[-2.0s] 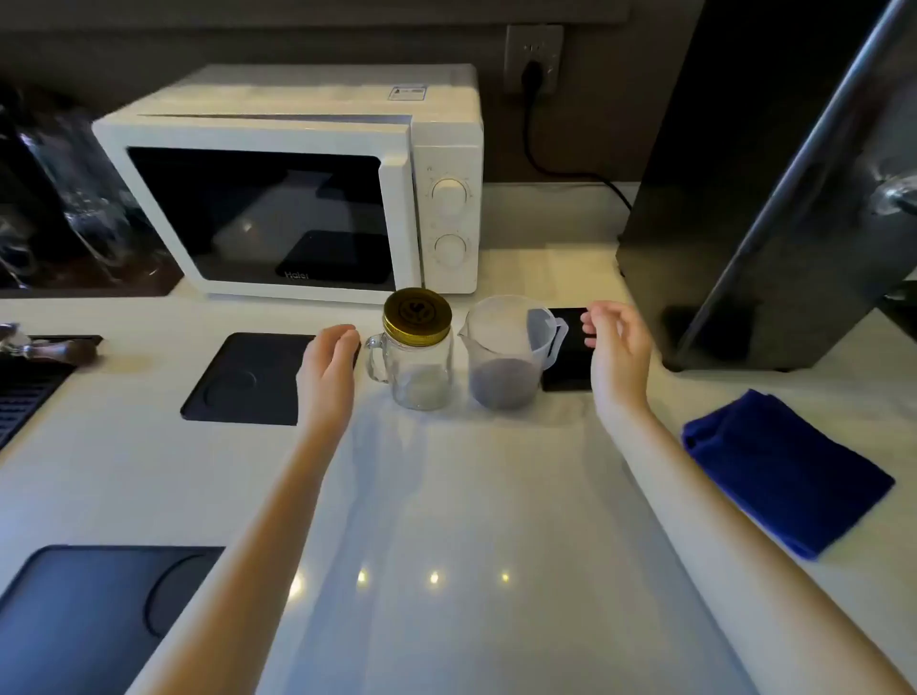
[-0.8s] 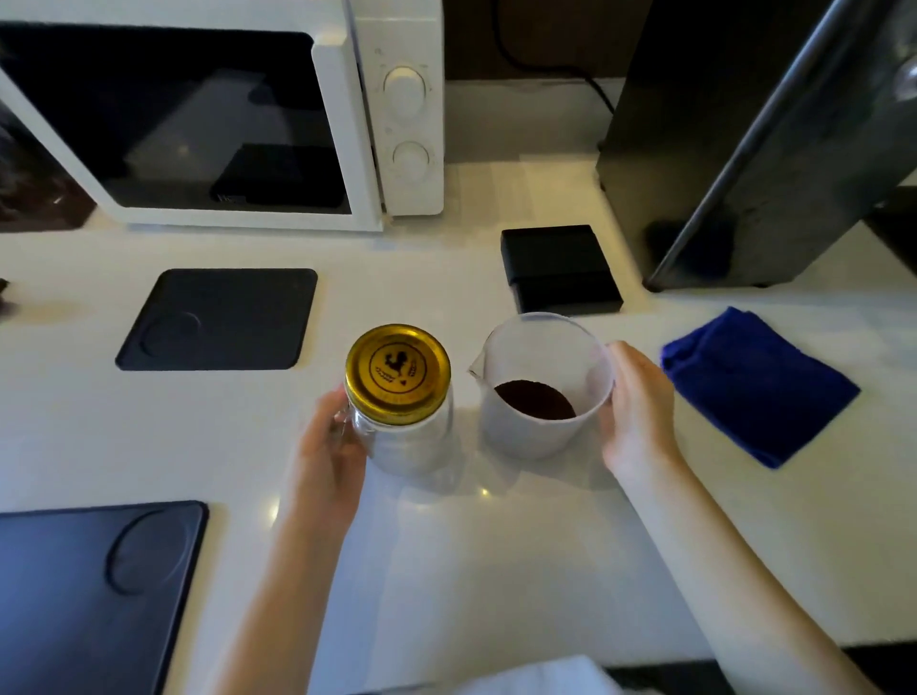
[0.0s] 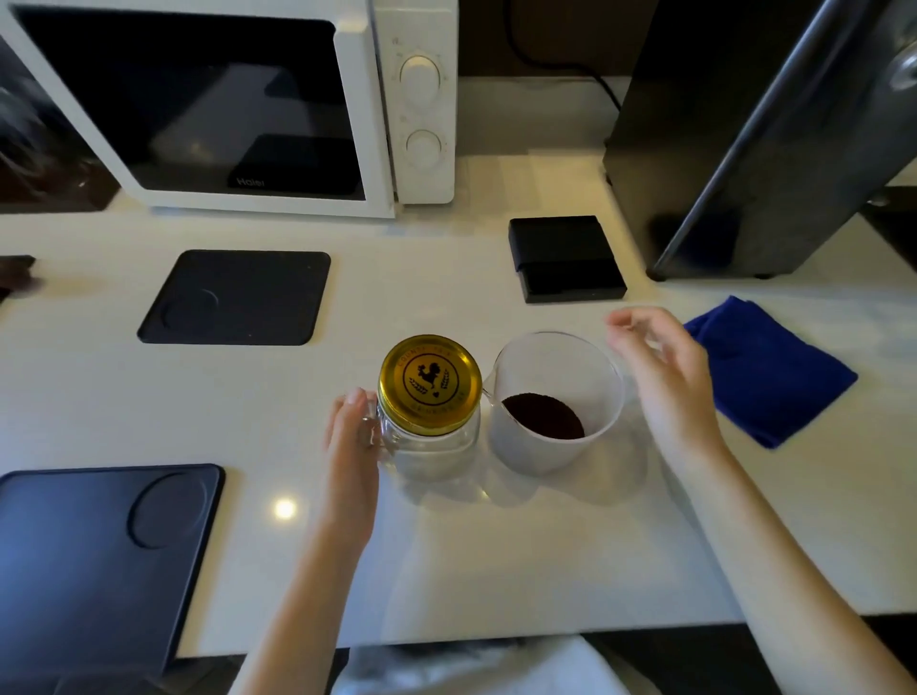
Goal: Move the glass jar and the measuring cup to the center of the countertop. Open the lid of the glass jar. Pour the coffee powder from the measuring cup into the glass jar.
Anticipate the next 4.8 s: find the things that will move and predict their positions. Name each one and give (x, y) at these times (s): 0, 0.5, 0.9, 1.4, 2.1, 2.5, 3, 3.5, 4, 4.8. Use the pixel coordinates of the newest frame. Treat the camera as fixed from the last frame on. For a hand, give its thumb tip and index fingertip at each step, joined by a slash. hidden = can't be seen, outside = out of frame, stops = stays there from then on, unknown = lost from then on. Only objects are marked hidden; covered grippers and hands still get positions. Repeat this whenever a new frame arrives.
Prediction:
glass jar with handle: (431, 427) (429, 429) (431, 419) (432, 415) (432, 415) (429, 416) (437, 415) (474, 397) (477, 396) (478, 389)
gold metal jar lid: (428, 383) (433, 383) (474, 286) (499, 337) (495, 338) (495, 338) (495, 338) hidden hidden hidden
translucent plastic measuring cup: (553, 401) (553, 401) (553, 401) (553, 401) (553, 401) (553, 400) (581, 374) (618, 306) (594, 303) (573, 280)
left hand: (369, 394)/(389, 400) (454, 476)/(372, 386) (451, 479)/(378, 394) (455, 475)/(380, 391) (452, 472)/(380, 388) (373, 406)/(396, 404) (390, 389)/(392, 415) (438, 365)/(436, 398) (447, 357)/(439, 359) (452, 340)/(441, 348)
right hand: (605, 327)/(604, 321) (408, 446)/(396, 324) (454, 313)/(446, 242) (499, 361)/(488, 305) (614, 320)/(592, 341) (619, 373)/(594, 385) (634, 329)/(609, 345) (648, 221)/(658, 224) (571, 216)/(582, 196) (530, 218)/(548, 182)

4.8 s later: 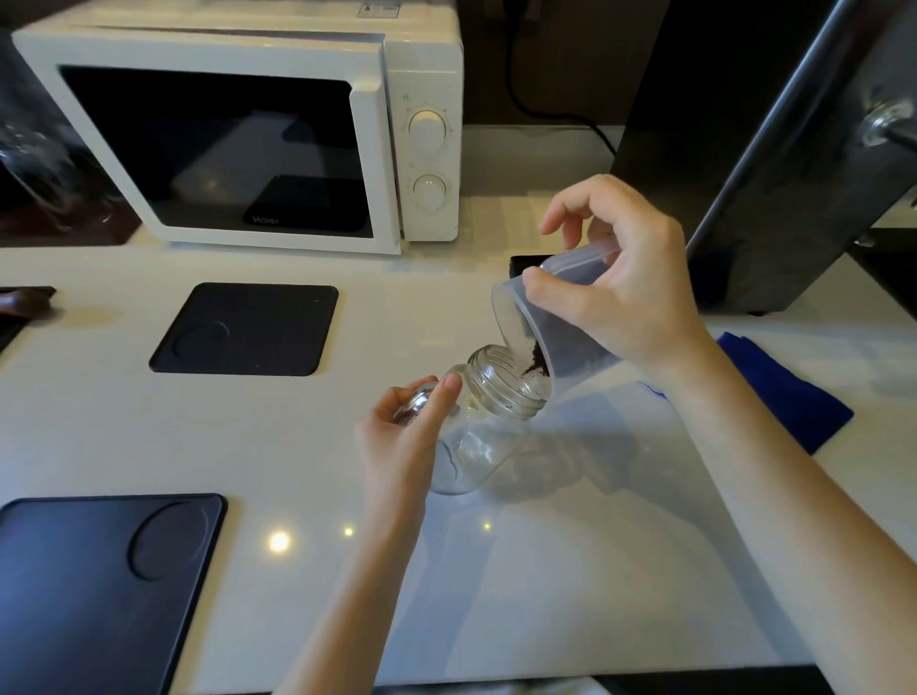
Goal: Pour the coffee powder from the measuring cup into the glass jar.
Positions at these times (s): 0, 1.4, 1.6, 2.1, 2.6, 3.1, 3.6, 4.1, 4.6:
translucent plastic measuring cup: (566, 322) (545, 317) (546, 319) (543, 318) (540, 313) (535, 307) stops
right hand: (527, 262)/(544, 229) (497, 269)/(520, 229) (498, 269)/(521, 228) (491, 276)/(513, 233) (486, 275)/(505, 226) (479, 270)/(496, 221) (472, 277)/(487, 224) (468, 276)/(482, 236) (471, 276)/(482, 273)

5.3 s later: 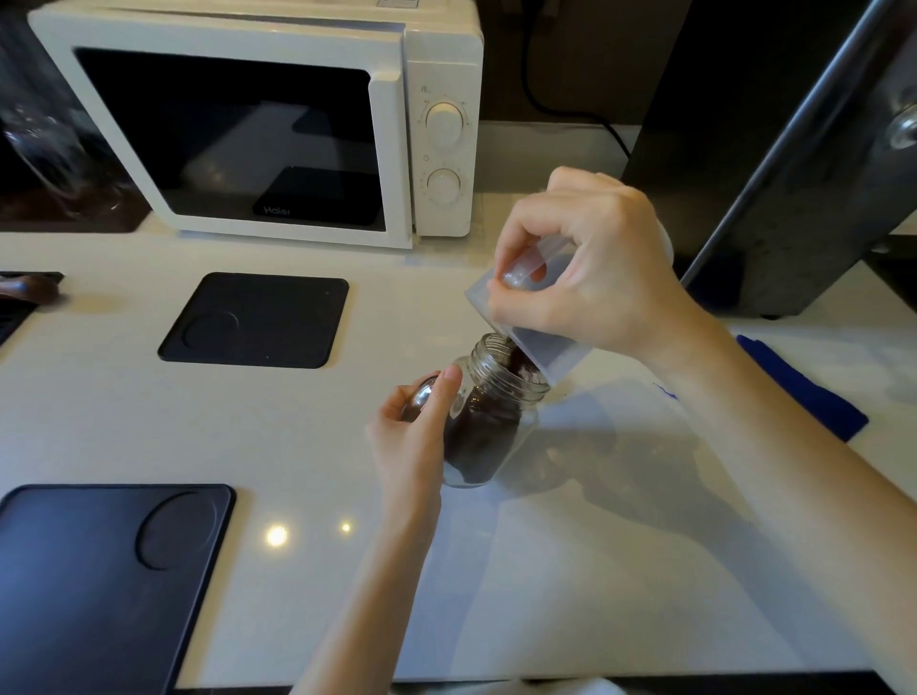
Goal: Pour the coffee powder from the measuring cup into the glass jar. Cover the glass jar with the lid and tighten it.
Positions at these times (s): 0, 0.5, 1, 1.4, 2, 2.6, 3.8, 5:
glass jar with handle: (486, 411) (485, 412) (485, 413) (486, 412) (454, 422) (454, 428) (455, 433) (462, 429)
gold metal jar lid: hidden hidden hidden hidden (511, 371) (511, 371) (513, 354) (523, 357)
translucent plastic measuring cup: (557, 298) (556, 296) (550, 299) (547, 304) (603, 381) (580, 429) (583, 441) (583, 441)
left hand: (455, 366)/(451, 391) (454, 368)/(451, 391) (454, 369)/(451, 390) (456, 371)/(452, 388) (400, 392)/(405, 424) (400, 410)/(408, 427) (450, 497)/(381, 427) (479, 487)/(407, 402)
right hand: (483, 273)/(496, 269) (475, 277)/(491, 272) (477, 283)/(492, 282) (507, 259)/(519, 258) (663, 336)/(681, 357) (639, 406)/(659, 433) (516, 386)/(491, 330) (533, 419)/(485, 311)

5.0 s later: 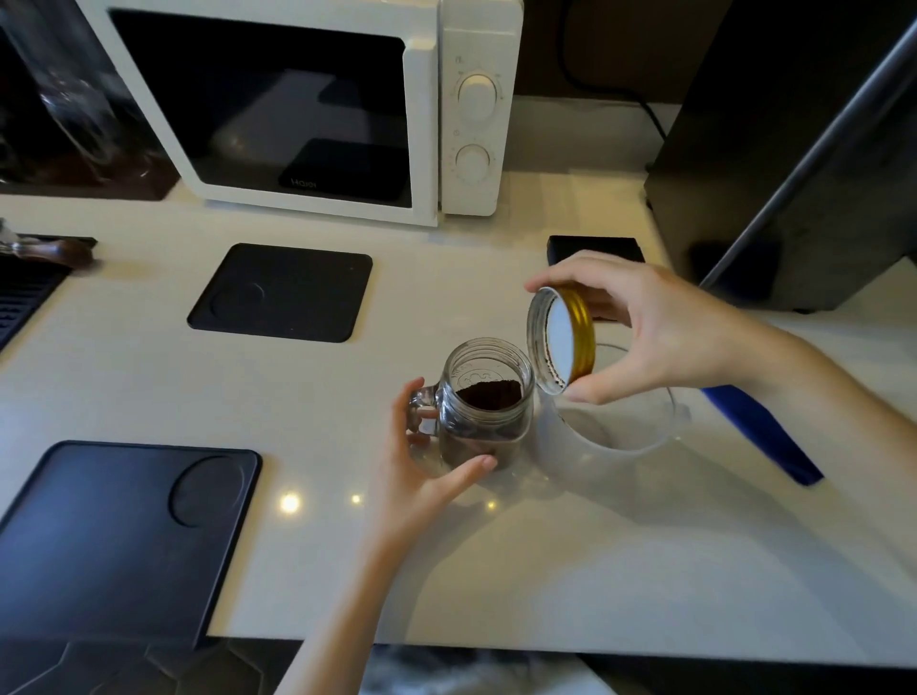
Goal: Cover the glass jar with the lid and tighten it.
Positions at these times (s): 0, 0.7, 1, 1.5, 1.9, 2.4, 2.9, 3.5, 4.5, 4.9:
gold metal jar lid: (560, 338) (475, 367) (472, 369) (486, 363) (489, 372) (489, 369) (488, 373) (491, 375) (491, 378) (484, 381)
left hand: (500, 466)/(430, 379) (498, 461)/(435, 379) (495, 461)/(434, 379) (496, 460)/(430, 385) (495, 463)/(432, 386) (493, 460)/(433, 386) (497, 461)/(436, 388) (496, 461)/(437, 388) (495, 460)/(436, 391) (494, 468)/(444, 402)
right hand: (560, 402)/(517, 291) (490, 416)/(439, 320) (480, 420)/(430, 312) (488, 410)/(448, 316) (482, 428)/(450, 328) (475, 411)/(552, 366) (469, 393)/(480, 319) (473, 404)/(488, 344) (494, 435)/(472, 309) (460, 436)/(474, 343)

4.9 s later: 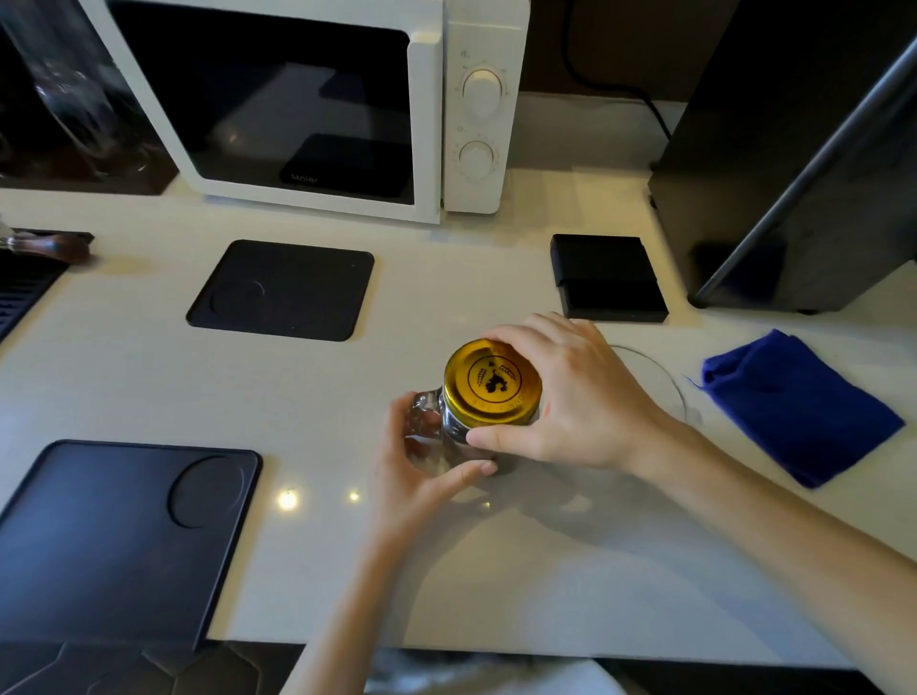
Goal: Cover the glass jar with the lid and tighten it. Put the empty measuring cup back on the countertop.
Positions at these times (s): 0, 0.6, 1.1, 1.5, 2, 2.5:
glass jar with handle: (484, 426) (480, 331) (474, 293) (472, 287) stops
gold metal jar lid: (491, 383) (490, 279) (482, 240) stops
translucent plastic measuring cup: (629, 410) (629, 410) (629, 410) (629, 410) (629, 410) (606, 416)
left hand: (499, 470)/(448, 403) (493, 360)/(439, 308) (485, 314)/(438, 273) (482, 307)/(422, 255) (472, 402)/(454, 363) (478, 421)/(460, 375)
right hand: (465, 439)/(480, 344) (456, 320)/(478, 247) (454, 272)/(475, 217) (457, 268)/(479, 196) (693, 275)/(667, 281) (671, 394)/(680, 418)

